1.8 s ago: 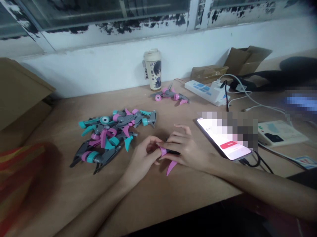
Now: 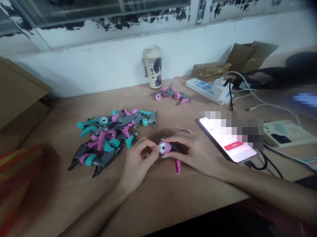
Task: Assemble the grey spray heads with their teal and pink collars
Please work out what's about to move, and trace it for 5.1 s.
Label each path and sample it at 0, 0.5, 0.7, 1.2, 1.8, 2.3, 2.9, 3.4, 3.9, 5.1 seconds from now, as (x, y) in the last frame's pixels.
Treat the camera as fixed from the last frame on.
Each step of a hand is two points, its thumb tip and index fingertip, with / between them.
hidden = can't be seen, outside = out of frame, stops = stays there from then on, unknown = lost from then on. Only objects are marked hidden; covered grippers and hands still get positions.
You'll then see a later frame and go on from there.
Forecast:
grey spray head with pink collar: (172, 151) (171, 152) (172, 152) (173, 152) (175, 154) (172, 158) (171, 154) (172, 149) (171, 152) (129, 119)
left hand: (159, 148)/(158, 155) (160, 151)/(161, 150) (161, 152)/(162, 150) (163, 153)/(162, 154) (163, 154)/(166, 157) (164, 160)/(156, 155) (162, 154)/(158, 154) (161, 158)/(165, 151) (159, 155)/(165, 155) (169, 163)/(164, 170)
right hand: (166, 155)/(163, 143) (165, 158)/(162, 146) (166, 158)/(163, 146) (166, 158)/(163, 147) (166, 160)/(164, 151) (164, 165)/(161, 152) (165, 161)/(161, 148) (169, 153)/(165, 138) (168, 155)/(163, 143) (122, 123)/(126, 109)

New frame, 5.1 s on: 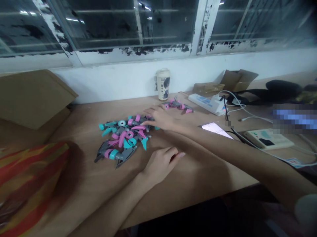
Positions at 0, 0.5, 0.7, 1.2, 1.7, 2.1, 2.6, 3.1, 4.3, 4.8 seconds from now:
grey spray head with pink collar: (146, 121) (154, 123) stops
grey spray head with pink collar: (187, 108) (187, 108) (187, 109) (188, 113) (182, 149) (180, 147) (180, 147) (179, 146) stops
left hand: (182, 155)/(176, 162) (181, 154)/(175, 162) (180, 154)/(175, 161) (173, 147)/(171, 150) (176, 151)/(175, 145) (174, 149)/(171, 143) (173, 150)/(174, 143) (170, 148)/(168, 144) (171, 142)/(172, 146) (173, 144)/(171, 144)
right hand: (141, 123)/(143, 113) (181, 102)/(179, 99) unknown

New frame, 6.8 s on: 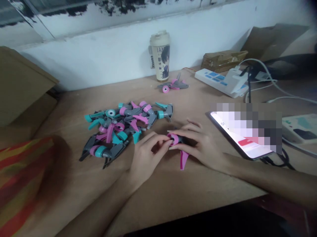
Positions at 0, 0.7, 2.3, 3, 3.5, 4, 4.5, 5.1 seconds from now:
grey spray head with pink collar: (180, 143) (176, 141) (140, 117) stops
grey spray head with pink collar: (181, 85) (181, 85) (176, 82) (180, 147) (178, 155) (179, 150) (177, 145) (180, 144)
left hand: (169, 143)/(169, 143) (173, 150)/(169, 139) (167, 148)/(168, 143) (166, 143)/(167, 141) (172, 147)/(169, 142) (173, 148)/(172, 141) (170, 145)/(168, 140) (173, 145)/(170, 141)
right hand: (175, 147)/(169, 134) (172, 145)/(166, 134) (175, 85)/(176, 80) (171, 119)/(172, 130) (171, 130)/(171, 143) (175, 136)/(168, 128) (173, 150)/(166, 137) (173, 147)/(171, 141)

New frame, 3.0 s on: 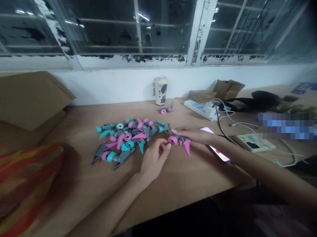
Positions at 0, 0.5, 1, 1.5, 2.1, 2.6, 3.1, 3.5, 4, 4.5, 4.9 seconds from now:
grey spray head with pink collar: (180, 142) (179, 149) stops
left hand: (169, 147)/(168, 146) (172, 151)/(170, 147) (173, 151)/(172, 147) (170, 150)/(168, 147) (172, 151)/(170, 148) (172, 151)/(171, 148) (170, 151)/(170, 146) (170, 149)/(171, 146) (169, 148)/(166, 147) (169, 149)/(169, 154) (169, 150)/(169, 155)
right hand: (172, 129)/(172, 139) (172, 137)/(171, 149) (174, 143)/(169, 137) (173, 154)/(167, 144) (172, 152)/(171, 148) (173, 151)/(171, 149) (172, 150)/(171, 149) (173, 150)/(171, 148) (173, 150)/(171, 146) (172, 150)/(171, 148) (174, 151)/(172, 149)

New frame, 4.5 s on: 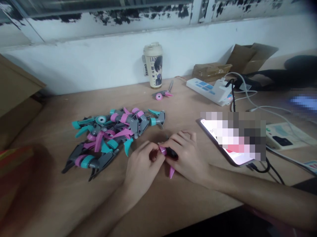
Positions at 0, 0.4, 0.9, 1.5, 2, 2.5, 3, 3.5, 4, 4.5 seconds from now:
grey spray head with pink collar: (169, 154) (171, 155) (175, 160) (172, 154) (171, 153) (172, 154) (174, 154) (171, 154) (171, 156) (170, 153)
left hand: (160, 152)/(160, 157) (160, 153)/(160, 159) (154, 150)/(154, 156) (159, 149)/(158, 157) (159, 151)/(157, 152) (160, 153)/(159, 153) (162, 154)/(161, 153) (162, 153)/(158, 151) (163, 155)/(160, 152) (160, 148)/(161, 152)
right hand: (165, 152)/(163, 150) (167, 154)/(165, 151) (165, 160)/(170, 155) (165, 159)/(163, 145) (163, 159)/(162, 146) (162, 162)/(159, 148) (164, 159)/(162, 146) (164, 160)/(160, 146) (165, 160)/(159, 148) (164, 159)/(157, 146)

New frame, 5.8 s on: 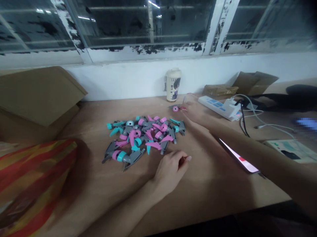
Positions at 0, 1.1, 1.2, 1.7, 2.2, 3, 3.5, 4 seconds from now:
grey spray head with pink collar: (178, 108) (214, 138) (206, 155) (196, 161) (198, 163) (194, 158) (196, 152) (194, 154)
left hand: (189, 159)/(189, 166) (191, 157)/(190, 161) (191, 156)/(191, 158) (191, 162)/(188, 155) (192, 162)/(190, 155) (185, 157)/(186, 161) (183, 145)/(185, 149) (186, 152)/(182, 153)
right hand: (180, 111)/(179, 108) (206, 144)/(209, 133) (199, 163)/(200, 150) (187, 173)/(189, 157) (188, 169)/(193, 159) (188, 158)/(189, 153) (190, 156)/(192, 147) (189, 160)/(190, 148)

